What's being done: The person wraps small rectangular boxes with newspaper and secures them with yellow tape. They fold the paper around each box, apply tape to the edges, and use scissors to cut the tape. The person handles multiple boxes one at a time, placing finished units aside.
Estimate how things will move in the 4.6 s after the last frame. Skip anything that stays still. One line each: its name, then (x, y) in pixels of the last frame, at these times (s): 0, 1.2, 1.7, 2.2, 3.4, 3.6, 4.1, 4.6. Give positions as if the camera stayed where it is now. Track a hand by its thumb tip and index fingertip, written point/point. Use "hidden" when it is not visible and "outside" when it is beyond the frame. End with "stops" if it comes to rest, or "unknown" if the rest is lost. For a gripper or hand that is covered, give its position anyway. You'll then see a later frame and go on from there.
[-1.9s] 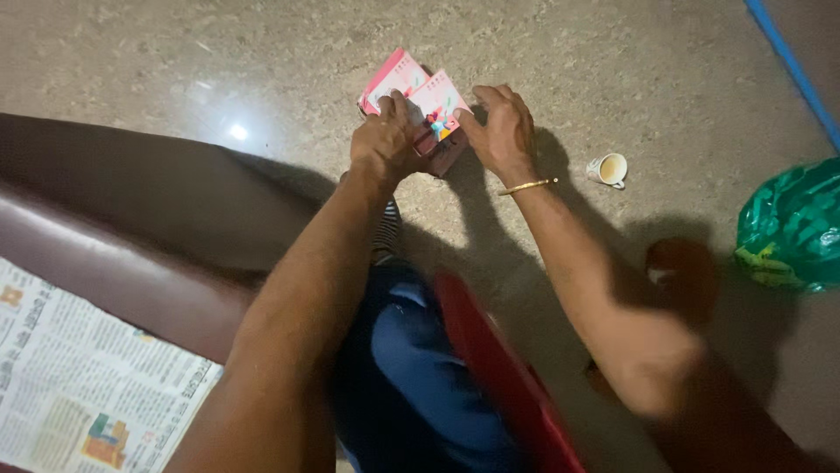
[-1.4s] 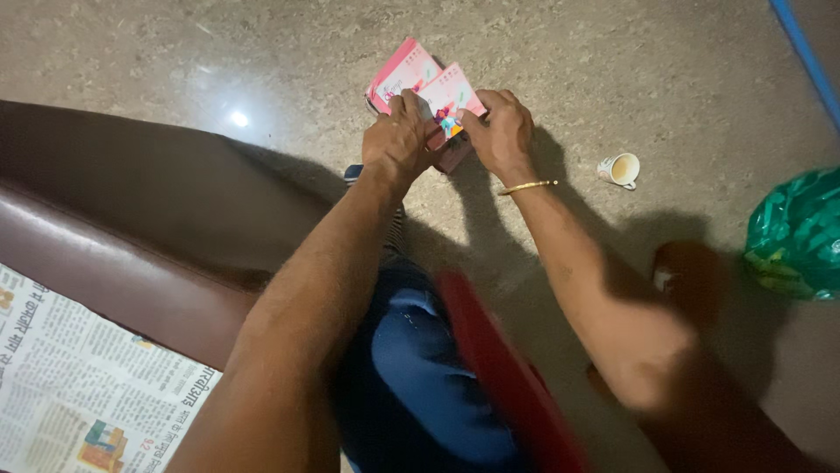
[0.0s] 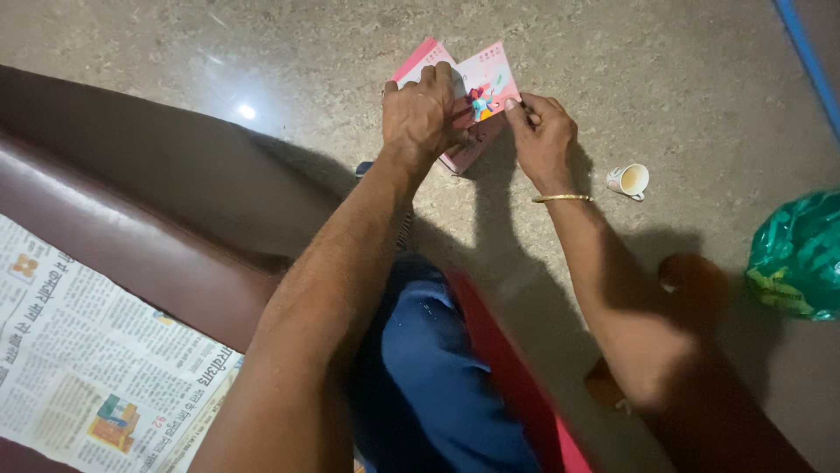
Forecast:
small pink printed box: (482, 89) (189, 269) (100, 321) (113, 303) stops
newspaper wrapping sheet: (98, 361) (98, 361) (98, 361) (98, 361) (98, 361) (98, 361) (98, 361) (233, 279)
left hand: (462, 138)/(443, 81) (216, 358)/outside (137, 376)/(11, 368) (146, 366)/(50, 354) (122, 399)/(34, 388) (124, 403)/(40, 384) (20, 340)/outside (68, 169)/(38, 143)
right hand: (508, 104)/(521, 97) (272, 274)/(282, 234) (131, 323)/(158, 293) (151, 313)/(179, 270) (192, 287)/(209, 213) (207, 294)/(235, 219) (146, 315)/(206, 201) (126, 324)/(164, 229)

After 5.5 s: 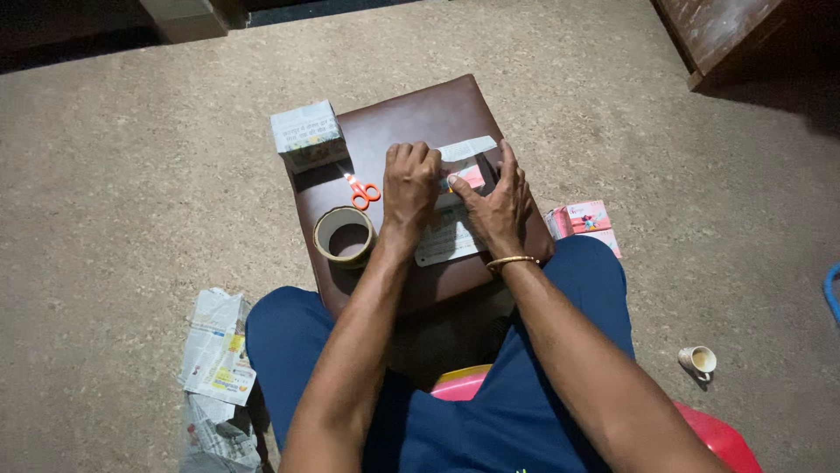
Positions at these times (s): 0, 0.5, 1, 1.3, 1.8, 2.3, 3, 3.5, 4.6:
small pink printed box: (462, 181) (439, 182) (446, 190) (451, 184) (449, 185) (448, 184) (438, 189) (445, 185) hidden
left hand: (436, 162)/(433, 161) (430, 202)/(423, 163) (436, 217)/(430, 169) (428, 202)/(429, 178) (425, 200)/(428, 170) (422, 198)/(427, 169) (405, 162)/(396, 158) (430, 205)/(418, 160) (455, 223)/(434, 182)
right hand: (447, 186)/(505, 145) (442, 187)/(442, 160) (429, 159)/(429, 151) (413, 162)/(410, 152) (441, 148)/(440, 143) (445, 152)/(443, 142) (439, 164)/(439, 147) (441, 163)/(441, 143) (460, 193)/(460, 177)

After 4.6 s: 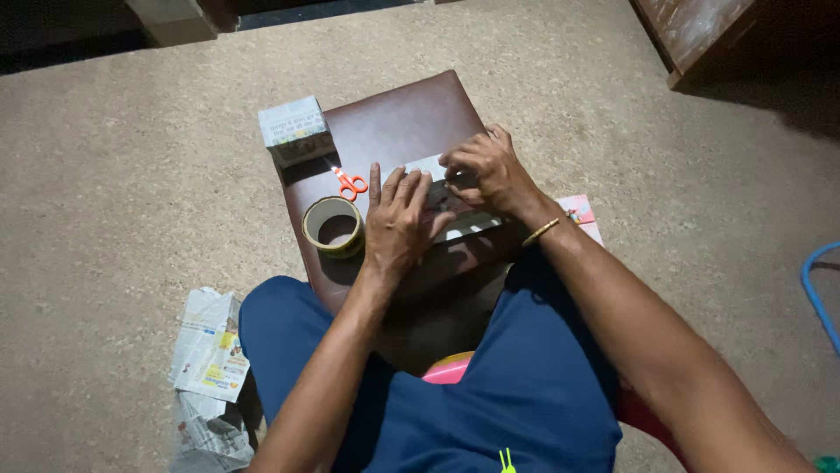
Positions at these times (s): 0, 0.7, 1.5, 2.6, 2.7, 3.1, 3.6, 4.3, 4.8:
newspaper wrapping sheet: (446, 201) (443, 206) (443, 217) (443, 217) (444, 217) (442, 201) (438, 193) (441, 195) (435, 187)
left hand: (444, 217)/(422, 177) (430, 221)/(421, 204) (426, 185)/(419, 178) (437, 197)/(426, 178) (436, 219)/(425, 184) (437, 220)/(429, 172) (432, 228)/(429, 191) (433, 222)/(433, 208) (423, 218)/(428, 198)
right hand: (449, 188)/(448, 173) (462, 208)/(460, 204) (427, 186)/(431, 174) (454, 226)/(441, 180) (458, 228)/(444, 180) (456, 220)/(441, 169) (448, 203)/(443, 180) (454, 225)/(445, 204) (454, 209)/(442, 191)

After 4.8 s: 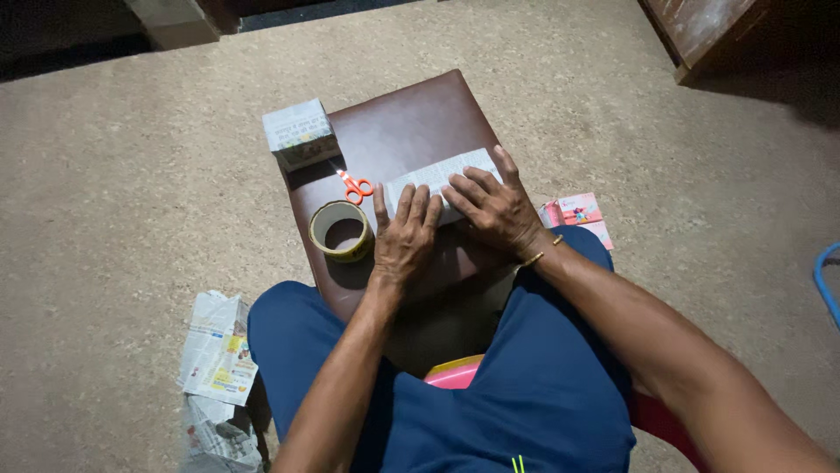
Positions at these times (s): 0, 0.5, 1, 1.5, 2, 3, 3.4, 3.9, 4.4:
small pink printed box: hidden hidden hidden hidden hidden hidden hidden outside (429, 181)
newspaper wrapping sheet: (440, 184) (438, 185) (449, 206) (444, 204) (444, 205) (454, 224) (433, 188) (411, 60) (419, 168)
left hand: (428, 215)/(432, 195) (441, 241)/(433, 197) (438, 180)/(427, 174) (420, 181)/(411, 175) (428, 205)/(415, 180) (440, 239)/(426, 203) (417, 192)/(414, 152) (381, 74)/(388, 40) (431, 228)/(431, 200)
right hand: (458, 206)/(446, 188) (452, 232)/(449, 200) (435, 182)/(437, 168) (451, 173)/(452, 166) (452, 176)/(454, 169) (472, 218)/(462, 197) (444, 195)/(433, 150) (427, 68)/(435, 68) (458, 224)/(451, 215)

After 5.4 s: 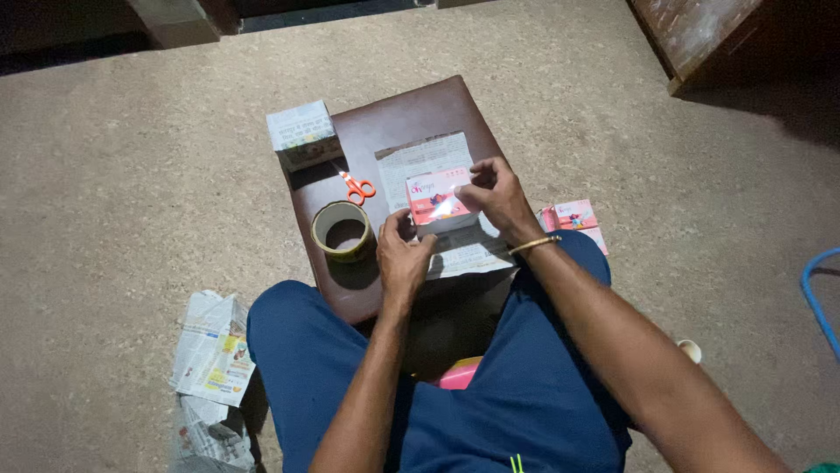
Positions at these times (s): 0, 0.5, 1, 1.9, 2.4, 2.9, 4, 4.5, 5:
newspaper wrapping sheet: (442, 236) (439, 168) (432, 170) (429, 177) (439, 236) stops
yellow tape roll: (341, 231) (341, 231) (341, 231) (341, 231) (341, 231) (341, 231) (341, 231) (341, 231) (315, 240)
left hand: (429, 237)/(406, 212) (431, 237)/(417, 229) (447, 244)/(429, 237) (436, 243)/(425, 232) (416, 230)/(388, 205) (420, 225)/(393, 208) (407, 213)/(399, 192) (417, 210)/(405, 188) (357, 242)/(349, 226)
right hand: (460, 190)/(473, 171) (463, 190)/(465, 180) (459, 169)/(455, 165) (450, 188)/(461, 169) (448, 195)/(462, 157) (448, 196)/(461, 158) (460, 193)/(481, 187) (457, 194)/(473, 167) (450, 196)/(455, 185)

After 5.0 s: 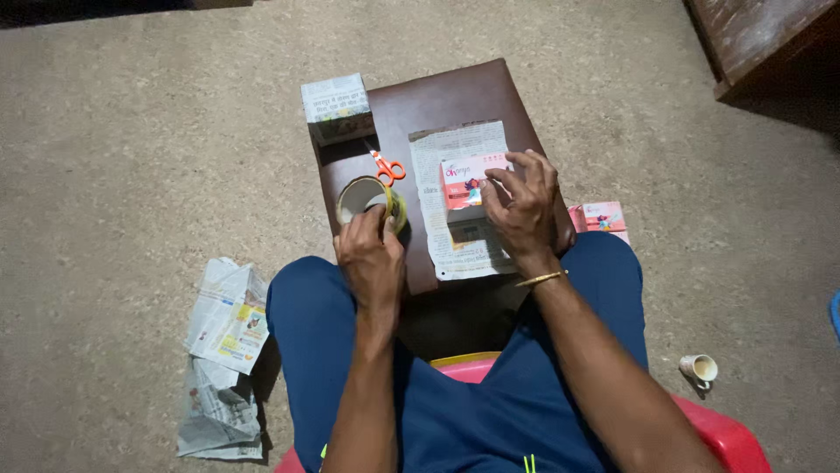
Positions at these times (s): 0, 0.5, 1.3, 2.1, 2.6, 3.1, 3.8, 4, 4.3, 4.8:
yellow tape roll: (369, 206) (411, 198) (409, 215) (398, 227) (398, 216) (392, 240) (389, 244) (382, 238) (386, 232) (380, 239)
orange-handled scissors: (386, 167) (386, 167) (386, 167) (386, 167) (386, 167) (384, 169) (388, 146) (406, 181) (382, 225) (392, 219)
left hand: (386, 221)/(379, 204) (402, 219)/(399, 208) (398, 232)/(394, 200) (370, 211)/(367, 207) (356, 210)/(354, 201) (363, 212)/(358, 207) (367, 217)/(364, 210) (365, 209)/(367, 199) (368, 195)/(369, 194) (370, 195)/(373, 199)
right hand: (484, 183)/(490, 172) (431, 213)/(427, 201) (420, 218)/(416, 201) (398, 219)/(399, 207) (399, 149)/(415, 164) (393, 172)/(402, 170) (388, 160)/(390, 145) (390, 194)/(402, 169) (368, 243)/(380, 201) (383, 242)/(398, 192)

